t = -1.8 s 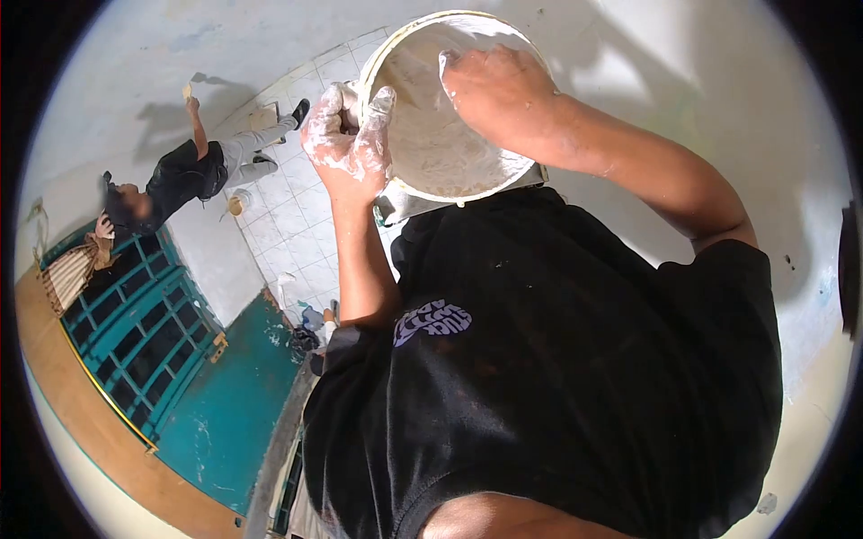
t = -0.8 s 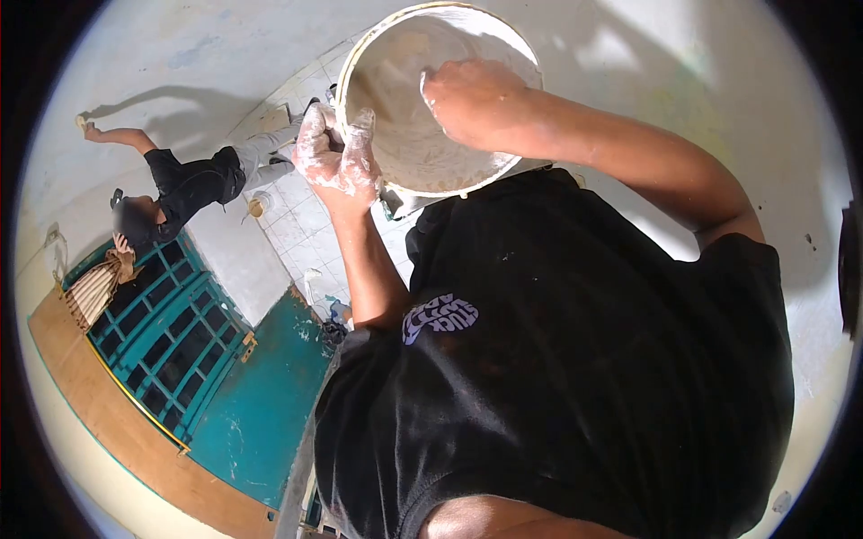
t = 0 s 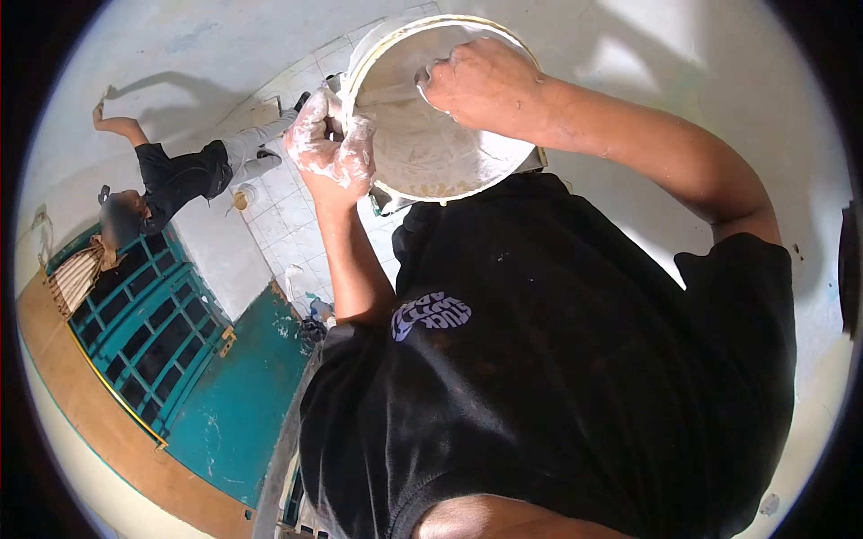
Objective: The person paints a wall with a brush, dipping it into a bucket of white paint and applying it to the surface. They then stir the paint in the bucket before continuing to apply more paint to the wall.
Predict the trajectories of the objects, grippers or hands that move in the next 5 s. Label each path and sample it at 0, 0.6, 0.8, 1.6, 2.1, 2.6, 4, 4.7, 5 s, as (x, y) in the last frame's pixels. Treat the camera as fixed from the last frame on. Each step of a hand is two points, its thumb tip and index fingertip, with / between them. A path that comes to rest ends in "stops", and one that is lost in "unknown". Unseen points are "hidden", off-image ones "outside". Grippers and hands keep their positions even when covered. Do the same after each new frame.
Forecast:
white plastic paint bucket: (444, 108) (448, 106) (458, 104) (481, 99) (490, 98) (494, 111) (504, 89) (462, 83) (462, 83)
wide paint brush: (399, 93) (438, 93) (446, 114) (480, 70) (504, 75) (504, 124) (517, 98) (595, 38) (641, 38)
left hand: (364, 117)/(346, 125) (376, 108)/(356, 119) (394, 98)/(370, 108) (419, 79)/(388, 59) (440, 67)/(405, 42) (469, 37)/(439, 29) (457, 17)/(424, 27) (386, 55)/(368, 66) (373, 85)/(372, 75)
right hand: (458, 95)/(451, 88) (481, 86)/(487, 89) (486, 92)/(488, 93) (550, 83)/(551, 82) (573, 80)/(569, 72) (548, 100)/(540, 83) (574, 82)/(571, 72) (665, 115)/(635, 104) (687, 130)/(664, 108)

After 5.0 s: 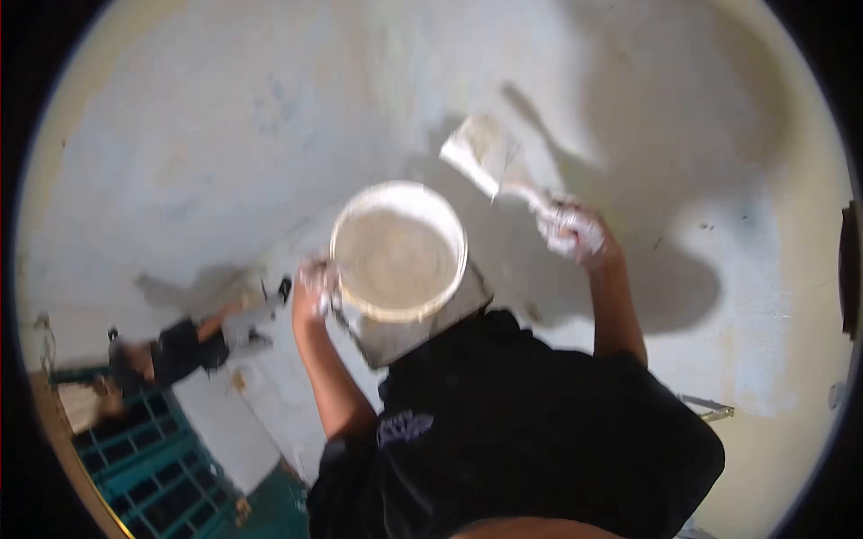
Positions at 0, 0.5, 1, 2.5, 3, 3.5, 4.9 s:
wide paint brush: (496, 167) (584, 87) (541, 3) outside outside outside outside
left hand: (339, 264)/(338, 256) (321, 227)/(329, 239) (350, 244)/(347, 237) (352, 247)/(336, 236) (345, 234)/(336, 239) stops
right hand: (552, 211)/(532, 207) (624, 148)/(595, 145) (588, 55)/(559, 52) outside outside outside outside

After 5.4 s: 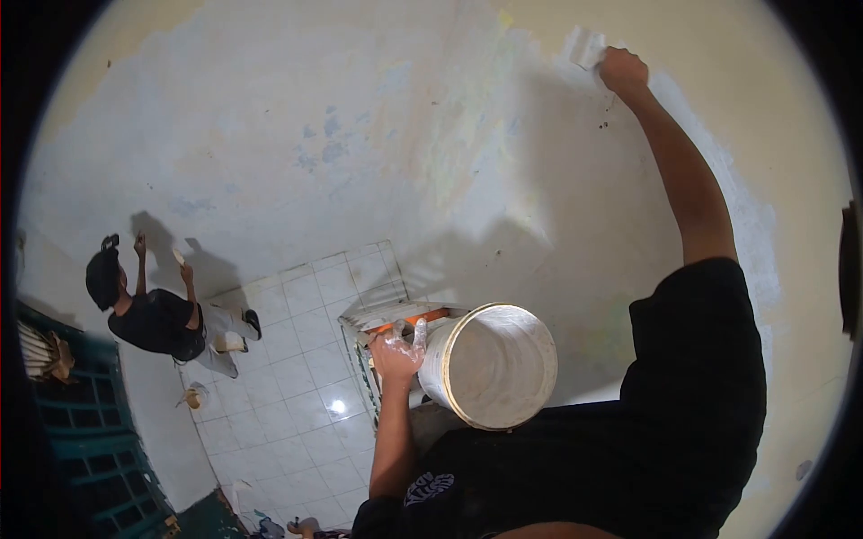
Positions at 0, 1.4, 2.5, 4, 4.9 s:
wide paint brush: (591, 51) (617, 86) (742, 275) (774, 342) (781, 354)
left hand: (421, 327)/(401, 325) (422, 324)/(407, 332) (421, 326)/(412, 334) (424, 340)/(424, 337) (432, 341)/(422, 344)
right hand: (609, 59)/(609, 60) (636, 105)/(635, 103) (740, 320)/(749, 311) (765, 390)/(770, 384) (772, 408)/(786, 402)

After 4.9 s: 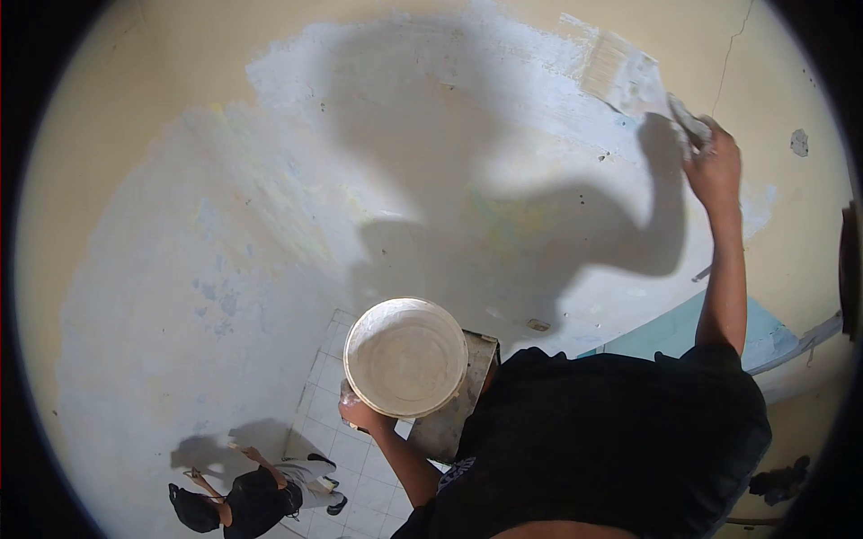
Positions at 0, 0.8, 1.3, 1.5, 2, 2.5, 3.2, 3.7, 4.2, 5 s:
wide paint brush: (639, 86) (676, 105) (629, 78) (605, 91) (652, 121) (477, 112) (482, 129) (490, 142) (413, 303) (403, 343)
left hand: (367, 376)/(364, 384) (370, 378)/(365, 379) (370, 378)/(365, 381) (368, 376)/(364, 382) (368, 376)/(364, 383) (371, 377)/(366, 381) (362, 377)/(358, 378) (365, 378)/(359, 376) (350, 407)/(353, 405) (398, 431)/(382, 436)
right hand: (689, 137)/(699, 116) (706, 155)/(717, 137) (669, 131)/(666, 106) (664, 121)/(666, 114) (690, 156)/(695, 150) (511, 129)/(515, 121) (521, 147)/(528, 142) (530, 165)/(531, 158) (446, 272)/(443, 263) (412, 298)/(406, 293)

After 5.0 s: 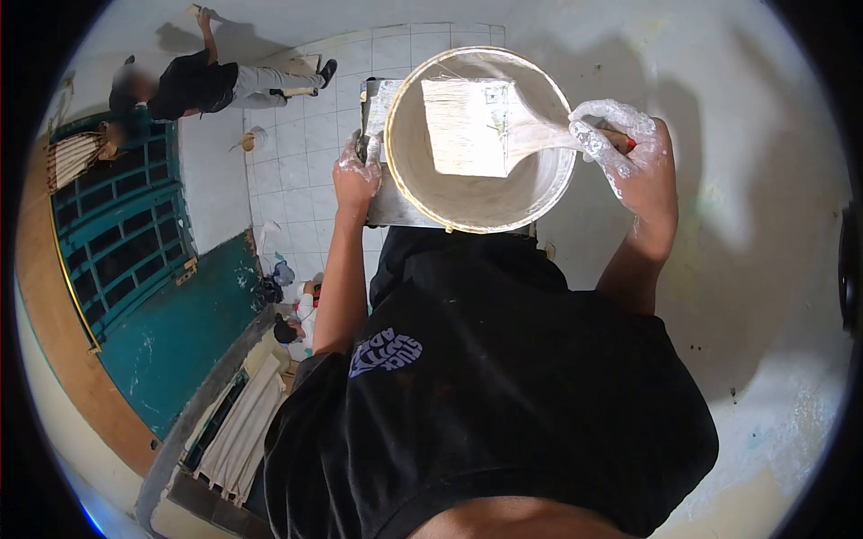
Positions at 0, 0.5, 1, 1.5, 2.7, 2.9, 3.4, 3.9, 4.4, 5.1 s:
wide paint brush: (499, 129) (516, 123) (518, 115) (513, 129) (483, 116) (463, 115) (459, 113) (413, 208) (344, 296) (347, 329)
left hand: (376, 148)/(362, 133) (369, 155)/(358, 142) (368, 156)/(358, 144) (368, 147)/(355, 133) (404, 113)/(406, 85) (388, 112)/(396, 87) (355, 103)/(367, 84) (282, 174)/(298, 144) (263, 221)/(279, 184) (264, 223)/(284, 190)
right hand: (577, 131)/(580, 119) (598, 123)/(595, 113) (603, 113)/(598, 104) (590, 149)/(586, 126) (521, 157)/(536, 152) (505, 155)/(523, 147) (496, 165)/(517, 144) (501, 280)/(510, 250) (450, 336)/(445, 316) (447, 366)/(437, 344)

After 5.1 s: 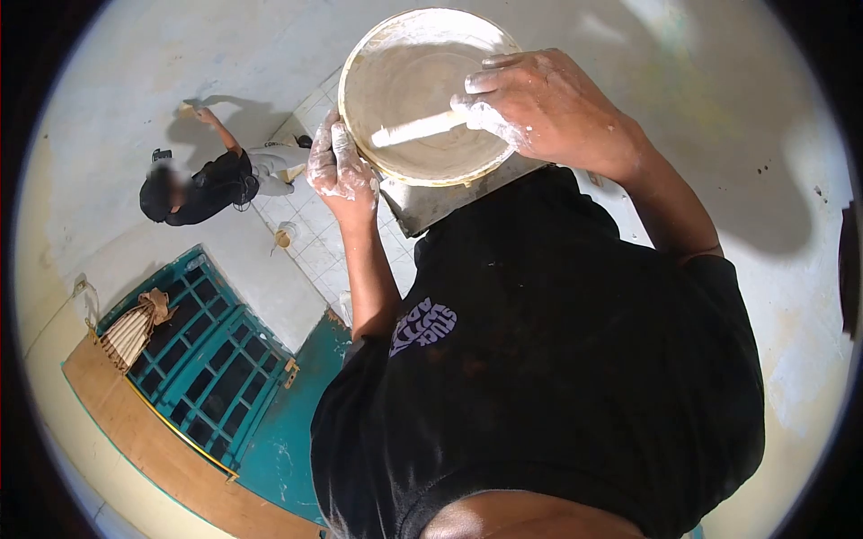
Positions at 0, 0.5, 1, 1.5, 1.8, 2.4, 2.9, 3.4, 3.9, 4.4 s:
white plastic paint bucket: (433, 98) (433, 98) (433, 98) (422, 40) (420, 40) (422, 41) (426, 41) (428, 38) (432, 36) (425, 36)
wide paint brush: (423, 127) (424, 95) (459, 114) (443, 37) (440, 43) (442, 71) (425, 47) (429, 50) (425, 47) (415, 38)
left hand: (339, 126)/(342, 107) (344, 119)/(347, 102) (356, 107)/(357, 92) (358, 64)/(362, 53) (379, 67)/(357, 62) (391, 66)/(362, 61) (390, 69)/(364, 63) (382, 73)/(365, 66) (379, 73)/(371, 64) (369, 73)/(366, 66)
right hand: (498, 108)/(479, 94) (487, 78)/(480, 76) (512, 90)/(496, 78) (489, 10)/(488, 1) (473, 24)/(476, 19) (451, 51)/(455, 50) (441, 26)/(444, 27) (460, 15)/(463, 17) (460, 15)/(458, 16) (456, 4)/(456, 6)

